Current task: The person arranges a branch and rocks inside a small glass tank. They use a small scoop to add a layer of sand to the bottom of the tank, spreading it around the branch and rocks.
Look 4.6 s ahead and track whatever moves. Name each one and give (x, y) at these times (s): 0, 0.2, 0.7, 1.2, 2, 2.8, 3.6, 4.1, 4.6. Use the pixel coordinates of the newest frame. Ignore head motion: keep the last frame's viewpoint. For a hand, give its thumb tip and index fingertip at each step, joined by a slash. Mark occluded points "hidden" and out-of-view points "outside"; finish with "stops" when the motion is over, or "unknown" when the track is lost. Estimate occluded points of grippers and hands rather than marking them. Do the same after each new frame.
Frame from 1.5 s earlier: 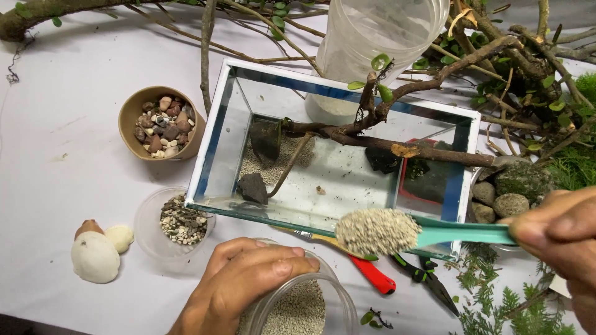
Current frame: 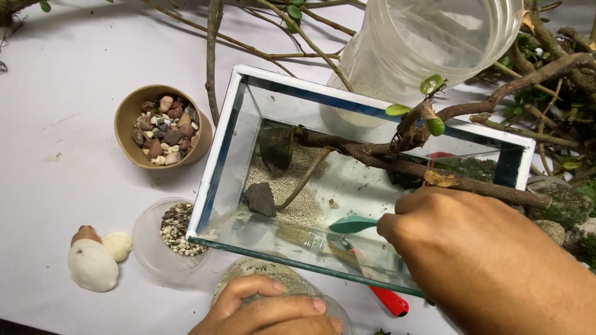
teal plastic scoop: (365, 223) (369, 225) (328, 214) (326, 210) (326, 207) (330, 177) (321, 201) (325, 185) (333, 189)
left hand: (316, 333)/(344, 321) (308, 330)/(342, 315) (312, 326)/(344, 308) (317, 325)/(346, 307) (314, 324)/(347, 304) (314, 325)/(346, 302) (314, 326)/(348, 303) (311, 321)/(343, 302) (309, 323)/(341, 300)
right hand: (437, 252)/(420, 264) (449, 260)/(440, 270) (405, 246)/(391, 254) (401, 238)/(388, 246) (390, 232)/(383, 242) (382, 229)/(369, 216) (379, 233)/(364, 233) (379, 229)/(367, 219) (359, 253)/(374, 227)

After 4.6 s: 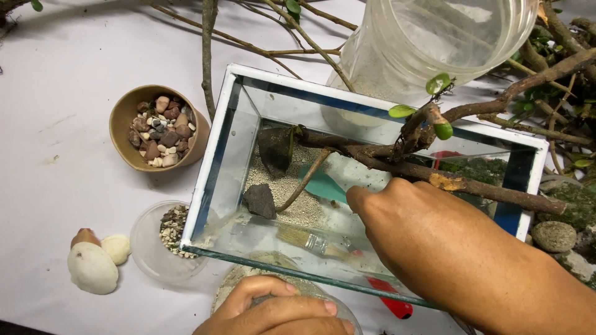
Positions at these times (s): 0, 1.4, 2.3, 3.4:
teal plastic scoop: (333, 190) (323, 176) (317, 208) (318, 204)
left hand: (308, 332)/(342, 306) (311, 333)/(346, 307) (299, 330)/(305, 308) (297, 327)/(320, 308)
right hand: (361, 255)/(376, 228) (389, 230)/(363, 219) (390, 238)/(365, 235) (376, 232)/(362, 236)

